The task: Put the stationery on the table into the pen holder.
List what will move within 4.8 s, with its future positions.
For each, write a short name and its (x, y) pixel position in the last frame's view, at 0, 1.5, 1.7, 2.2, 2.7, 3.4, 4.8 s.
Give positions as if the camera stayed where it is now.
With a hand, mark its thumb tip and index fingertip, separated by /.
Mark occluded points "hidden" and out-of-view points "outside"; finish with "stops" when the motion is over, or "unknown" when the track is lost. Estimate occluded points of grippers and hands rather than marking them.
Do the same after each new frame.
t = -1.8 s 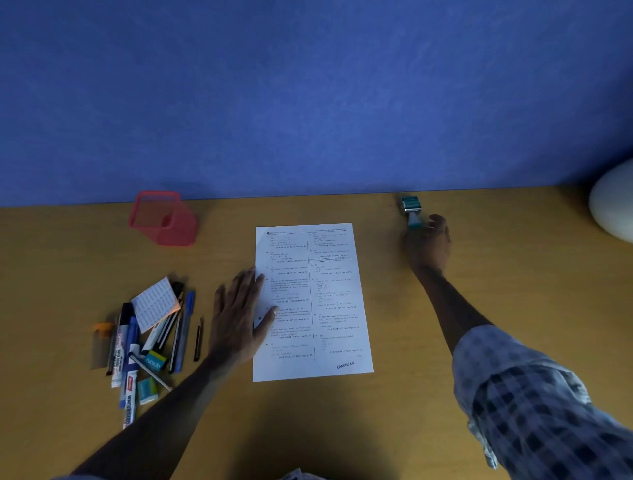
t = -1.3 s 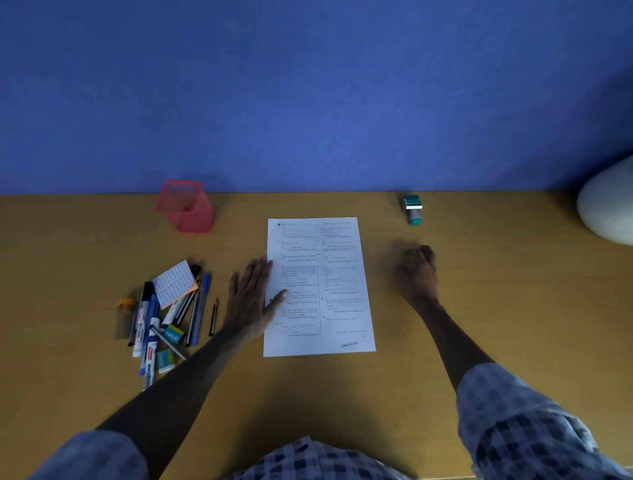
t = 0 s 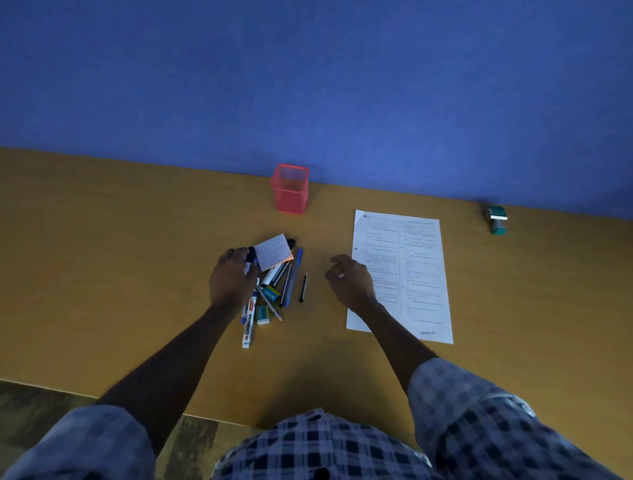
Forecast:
white marker with black cap: (248, 263) (238, 236) (243, 176) (271, 149) (287, 169) stops
blue ballpoint pen: (294, 276) (302, 231) (302, 191) (297, 162) stops
blue ballpoint pen: (248, 287) (248, 287) (248, 287) (248, 287) (248, 287) (246, 288) (271, 148)
small lined notepad: (273, 252) (273, 252) (273, 252) (273, 252) (273, 252) (278, 244) (288, 159)
left hand: (251, 264)/(246, 262) (250, 220)/(244, 223) (249, 178)/(245, 170) (279, 155)/(270, 149) (286, 186)/(269, 178) (264, 266)/(257, 256) (277, 160)/(274, 156)
right hand: (328, 272)/(330, 263) (303, 214)/(313, 199) (310, 183)/(316, 169) (308, 159)/(309, 153) (298, 188)/(310, 171) (283, 247)/(295, 246) (305, 164)/(301, 156)

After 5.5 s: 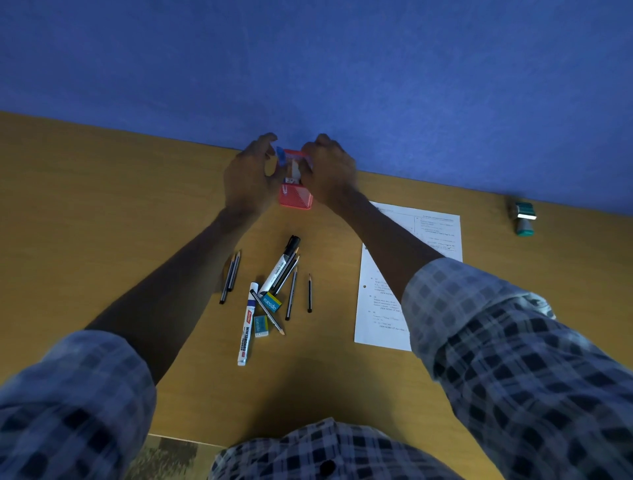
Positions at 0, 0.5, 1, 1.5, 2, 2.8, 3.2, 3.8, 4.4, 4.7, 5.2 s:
small lined notepad: (295, 172) (304, 189) stops
white marker with black cap: (280, 264) (280, 264) (278, 265) (265, 245) (266, 158) (292, 177) stops
black striped pencil: (287, 274) (287, 274) (287, 274) (292, 276) (307, 187) (293, 197) (293, 197) (293, 197) hidden hidden hidden
black striped pencil: (284, 272) (284, 272) (284, 272) (284, 272) (284, 272) (284, 272) (305, 296) (292, 268) (305, 177) hidden hidden
black striped pencil: (292, 294) (292, 294) (292, 294) (292, 294) (292, 294) (292, 294) (315, 306) (312, 276) (331, 163) hidden hidden
left hand: (288, 158)/(273, 135) (272, 223)/(264, 219) (286, 250)/(280, 250) (273, 223)/(273, 216) (262, 142)/(254, 116) (284, 177)/(270, 163) (298, 254)/(291, 249) (287, 231)/(288, 223) (283, 143)/(282, 138) (290, 153)/(288, 150) (259, 224)/(251, 215)
right hand: (301, 154)/(306, 153) (303, 218)/(306, 218) (292, 249)/(297, 249) (285, 242)/(293, 240) (320, 165)/(324, 164) (313, 188)/(318, 176) (306, 263)/(306, 265) (309, 239)/(309, 234) (333, 146)/(332, 141) (317, 157)/(321, 148) (315, 227)/(315, 218)

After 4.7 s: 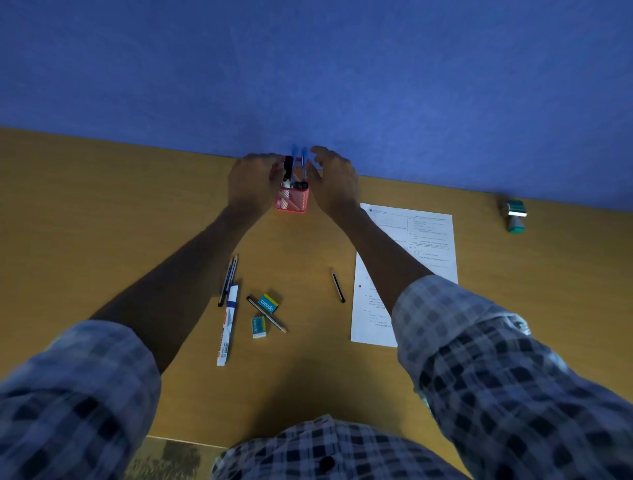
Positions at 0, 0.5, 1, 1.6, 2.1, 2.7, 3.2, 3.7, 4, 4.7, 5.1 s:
pair of dark pencils: (228, 279) (228, 279) (221, 313) (235, 284) (247, 257) (262, 185) (285, 152) hidden hidden hidden hidden
black and silver pencil: (267, 315) (267, 315) (267, 315) (254, 303) (271, 305) (302, 193) (315, 161) (310, 166) hidden hidden hidden
white marker with blue cap: (228, 326) (228, 326) (228, 326) (228, 326) (228, 326) (228, 326) (228, 326) (228, 326) (228, 326) (228, 326) (239, 333)
teal and yellow eraser: (268, 303) (268, 303) (268, 303) (268, 303) (268, 303) (268, 303) (268, 303) (268, 303) (268, 303) (268, 303) (280, 306)
left hand: (283, 158)/(281, 156) (254, 228)/(247, 219) (233, 261)/(230, 257) (238, 260)/(239, 266) (249, 250)/(245, 253) (260, 142)/(260, 133) (284, 140)/(284, 137) (296, 172)/(293, 166) (292, 169)/(288, 173) (259, 255)/(255, 252) (256, 301)/(247, 293)
right hand: (309, 161)/(312, 153) (309, 229)/(309, 220) (247, 294)/(252, 284) (251, 293)/(257, 292) (253, 278)/(262, 279) (317, 172)/(318, 173) (326, 145)/(326, 141) (317, 151)/(314, 147) (307, 161)/(309, 163) (295, 253)/(295, 243) (271, 296)/(282, 279)

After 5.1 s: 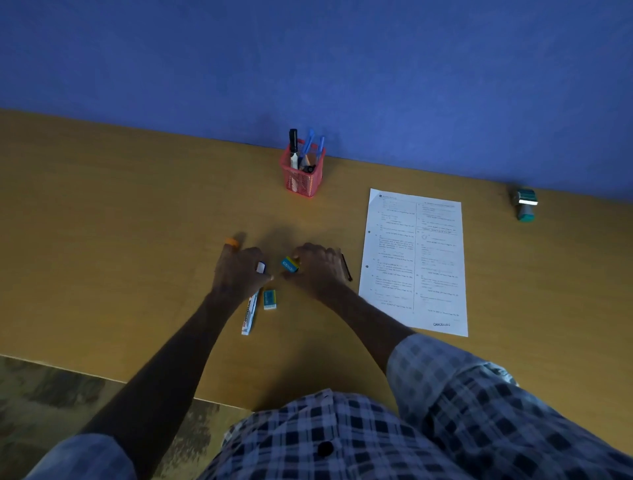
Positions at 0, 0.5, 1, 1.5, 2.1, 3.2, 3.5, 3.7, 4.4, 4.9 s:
white marker with blue cap: (252, 300) (264, 237) (281, 126) (295, 136) (293, 147) (289, 154) stops
teal and yellow eraser: (291, 264) (301, 225) (327, 147) (314, 155) stops
clear tube with orange cap: (230, 246) (230, 246) (230, 246) hidden hidden (235, 247) (240, 224) (251, 180) (302, 138) (305, 144)
short black pencil: (345, 266) (345, 266) (345, 266) (345, 266) (345, 266) (346, 270) (337, 248) (329, 205) (320, 150) hidden
left hand: (269, 276)/(261, 268) (270, 214)/(268, 207) (278, 107)/(274, 93) (299, 136)/(295, 128) (299, 145)/(287, 137) (237, 254)/(236, 240) (244, 227)/(244, 217) (258, 186)/(255, 170) (305, 140)/(304, 127) (309, 150)/(305, 137)
right hand: (283, 271)/(294, 257) (297, 227)/(301, 224) (331, 149)/(328, 142) (318, 153)/(318, 149) (315, 151)/(319, 144) (342, 248)/(341, 238) (333, 230)/(335, 226) (337, 188)/(332, 186) (326, 136)/(324, 139) (316, 147)/(317, 145)

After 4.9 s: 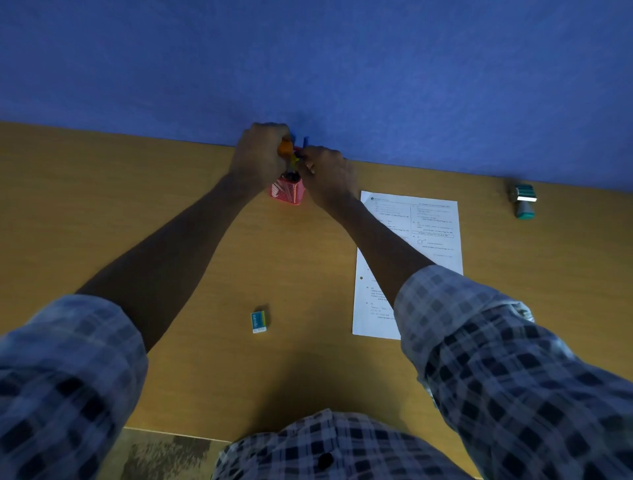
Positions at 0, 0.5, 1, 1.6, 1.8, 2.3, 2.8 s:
clear tube with orange cap: (286, 152) (288, 161) (288, 168) stops
teal and yellow eraser: (259, 321) (259, 321) (259, 321) (257, 319) (260, 288) (294, 161) (279, 157)
left hand: (291, 157)/(286, 142) (296, 171)/(288, 152) (271, 183)/(253, 147) (247, 238)/(234, 213) (245, 243)/(234, 220) (251, 240)/(239, 218) (253, 239)/(244, 220)
right hand: (299, 154)/(300, 151) (308, 192)/(304, 184) (276, 270)/(274, 262) (262, 331)/(259, 305) (260, 298)/(269, 281) (299, 168)/(301, 150) (287, 142)/(283, 145)

